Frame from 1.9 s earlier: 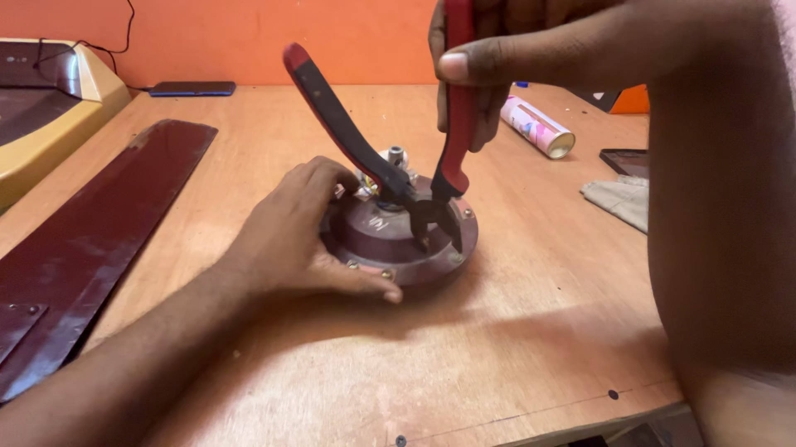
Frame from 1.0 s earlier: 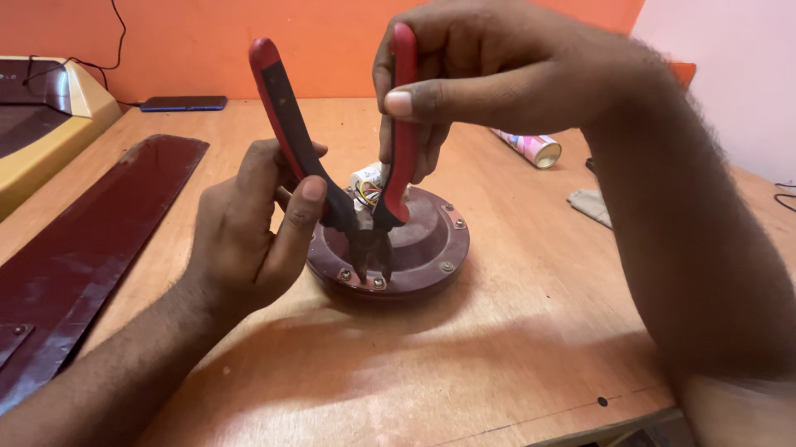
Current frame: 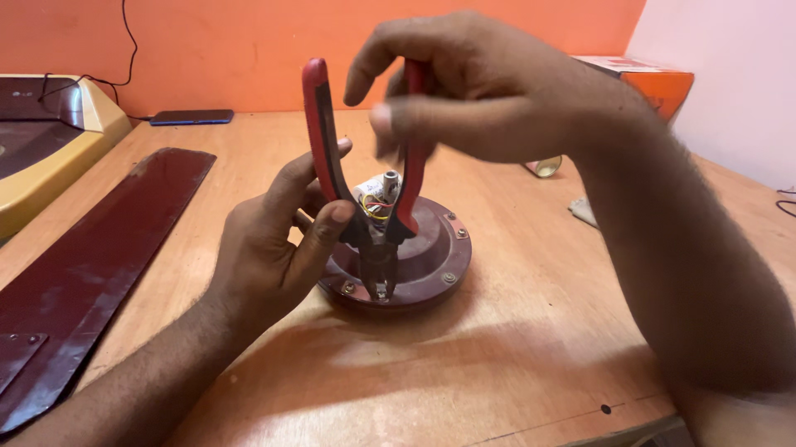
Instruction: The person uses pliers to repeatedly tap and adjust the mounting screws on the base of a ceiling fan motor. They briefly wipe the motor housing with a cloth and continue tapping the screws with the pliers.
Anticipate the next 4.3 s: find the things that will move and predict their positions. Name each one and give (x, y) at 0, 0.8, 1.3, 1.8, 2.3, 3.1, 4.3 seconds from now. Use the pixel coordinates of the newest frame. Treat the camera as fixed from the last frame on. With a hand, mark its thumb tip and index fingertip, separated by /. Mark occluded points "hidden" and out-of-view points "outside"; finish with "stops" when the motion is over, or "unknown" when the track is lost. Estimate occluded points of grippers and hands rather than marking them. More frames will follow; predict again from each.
red and black pliers: (371, 214) (389, 219) (397, 224) (407, 215) (391, 218) (364, 196) (350, 203)
left hand: (346, 209)/(338, 143) (363, 218)/(351, 160) (388, 328)/(391, 199) (398, 324)/(387, 189) (413, 276)/(399, 208) (370, 244)/(356, 216) (335, 228)/(341, 207)
right hand: (386, 119)/(364, 96) (375, 74)/(315, 78) (341, 114)/(302, 15) (402, 113)/(325, 6) (385, 90)/(384, 84) (386, 45)/(383, 71) (363, 113)/(331, 66)

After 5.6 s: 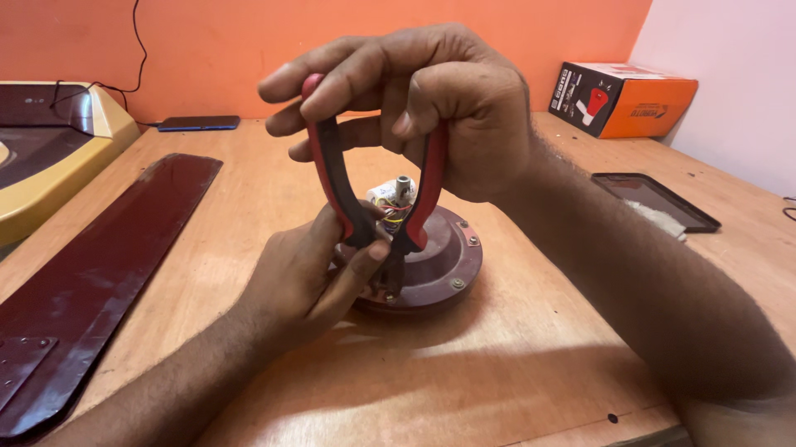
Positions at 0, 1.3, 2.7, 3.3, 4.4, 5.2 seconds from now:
red and black pliers: (381, 217) (390, 221) (376, 217) (397, 218) (427, 210) (421, 214)
left hand: (379, 249)/(375, 216) (387, 252)/(390, 191) (419, 249)/(426, 231) (420, 281)/(433, 210) (411, 278)/(420, 220) (416, 330)/(413, 212)
right hand: (421, 123)/(327, 114) (393, 54)/(356, 102) (296, 139)/(293, 73) (372, 136)/(383, 118) (433, 119)/(342, 106) (365, 122)/(346, 94)

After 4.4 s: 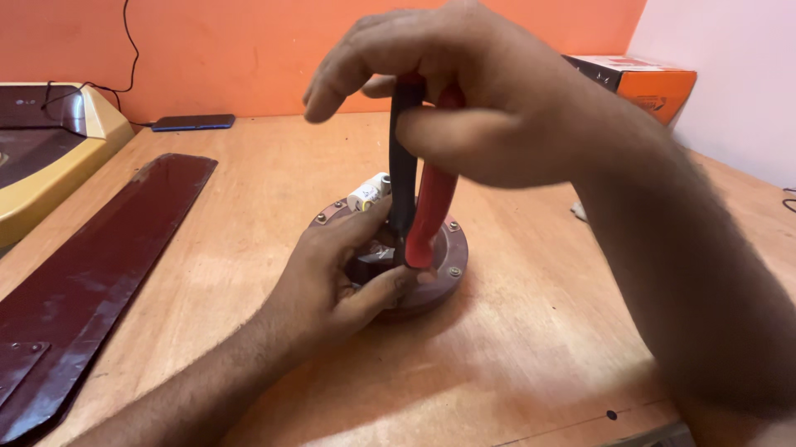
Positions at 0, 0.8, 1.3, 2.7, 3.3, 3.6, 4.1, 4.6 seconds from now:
red and black pliers: (417, 209) (411, 212) (403, 211) (392, 217) (411, 204) (425, 199) (414, 227) (419, 215)
left hand: (404, 276)/(412, 218) (410, 329)/(405, 210) (402, 327)/(403, 214) (398, 333)/(402, 206) (390, 313)/(412, 259) (402, 305)/(414, 252) (413, 299)/(433, 256) (434, 314)/(434, 258)
right hand: (421, 116)/(328, 104) (352, 119)/(332, 91) (339, 122)/(309, 87) (327, 94)/(314, 37) (428, 131)/(371, 78) (450, 112)/(368, 84) (358, 147)/(366, 100) (424, 128)/(367, 111)

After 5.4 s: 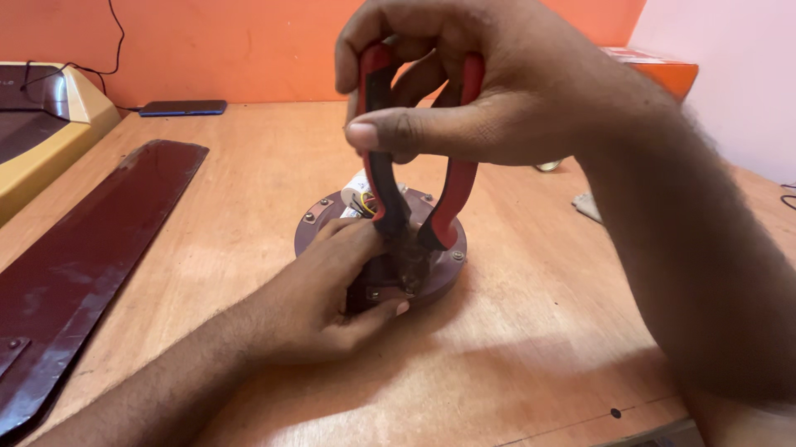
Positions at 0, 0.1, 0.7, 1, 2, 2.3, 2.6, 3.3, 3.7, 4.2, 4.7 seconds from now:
red and black pliers: (414, 205) (411, 204) (400, 201) (397, 202) (411, 204) stops
left hand: (442, 305)/(439, 271) (439, 309)/(440, 282) (394, 264)/(422, 225) (389, 246)/(419, 209) (398, 242)/(414, 187) (397, 245)/(419, 220) (388, 238)/(417, 212) (385, 243)/(414, 214) (391, 246)/(406, 189) (396, 244)/(419, 209) (395, 240)/(422, 214)
right hand: (368, 141)/(354, 90) (370, 148)/(356, 99) (361, 101)/(364, 90) (330, 92)/(341, 67) (365, 106)/(346, 42) (365, 89)/(347, 43) (372, 115)/(341, 70) (362, 114)/(327, 48) (359, 107)/(323, 41) (358, 125)/(335, 55) (363, 127)/(351, 83)

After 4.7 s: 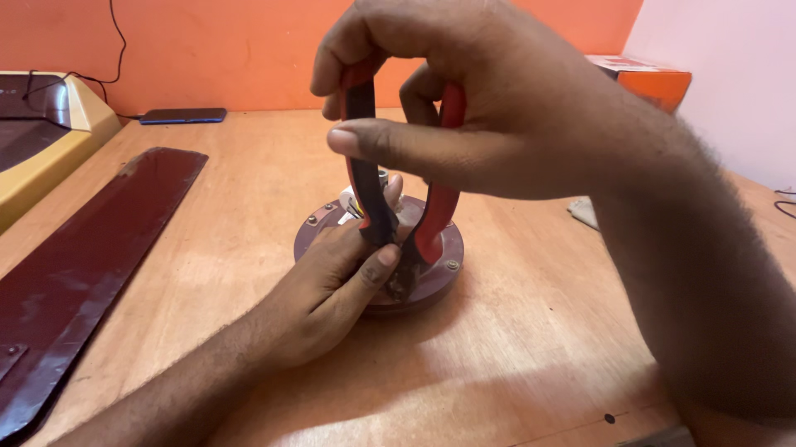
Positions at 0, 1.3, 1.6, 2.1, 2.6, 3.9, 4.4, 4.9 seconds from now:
red and black pliers: (400, 216) (397, 217) (396, 224) (400, 223) (387, 215) (365, 215) (366, 220) (372, 216)
left hand: (388, 249)/(417, 222) (350, 221)/(411, 211) (353, 221)/(419, 202) (352, 217)/(428, 207) (334, 200)/(415, 212) (302, 170)/(418, 200) (303, 178)/(409, 180) (316, 184)/(404, 177)
right hand: (353, 140)/(341, 97) (334, 105)/(296, 54) (351, 131)/(312, 95) (372, 125)/(341, 119) (349, 112)/(330, 113) (320, 81)/(283, 56) (339, 113)/(281, 123) (284, 98)/(282, 35)

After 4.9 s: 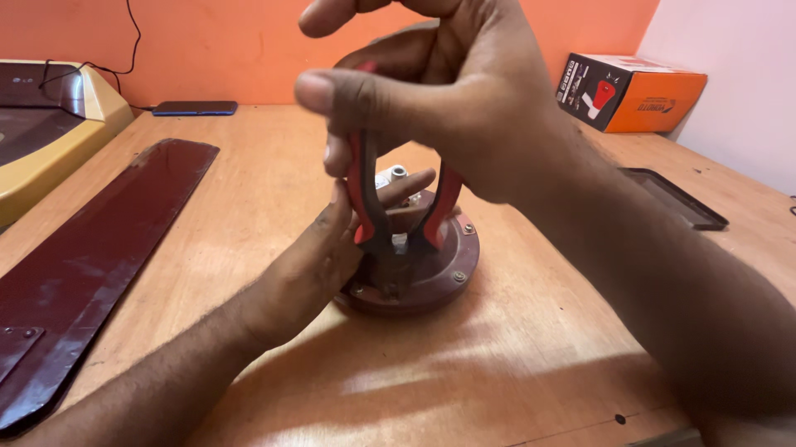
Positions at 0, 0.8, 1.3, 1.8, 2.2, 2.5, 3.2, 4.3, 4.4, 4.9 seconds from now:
red and black pliers: (398, 211) (403, 210) (418, 194) (418, 192) (405, 191) (399, 202) (422, 220) (403, 201) (401, 200) (393, 207)
left hand: (341, 179)/(423, 175) (365, 198)/(439, 197) (391, 249)/(431, 221) (428, 265)/(423, 202) (419, 248)/(409, 200) (424, 259)/(406, 203) (436, 256)/(455, 242) (399, 230)/(394, 156) (400, 233)/(394, 157) (385, 231)/(402, 169)
right hand: (319, 92)/(317, 31) (370, 82)/(354, 30) (439, 124)/(376, 50) (439, 83)/(350, 65) (372, 93)/(376, 60) (334, 103)/(350, 90) (363, 162)/(343, 147) (443, 119)/(332, 51) (404, 109)/(331, 63) (342, 91)/(316, 14)

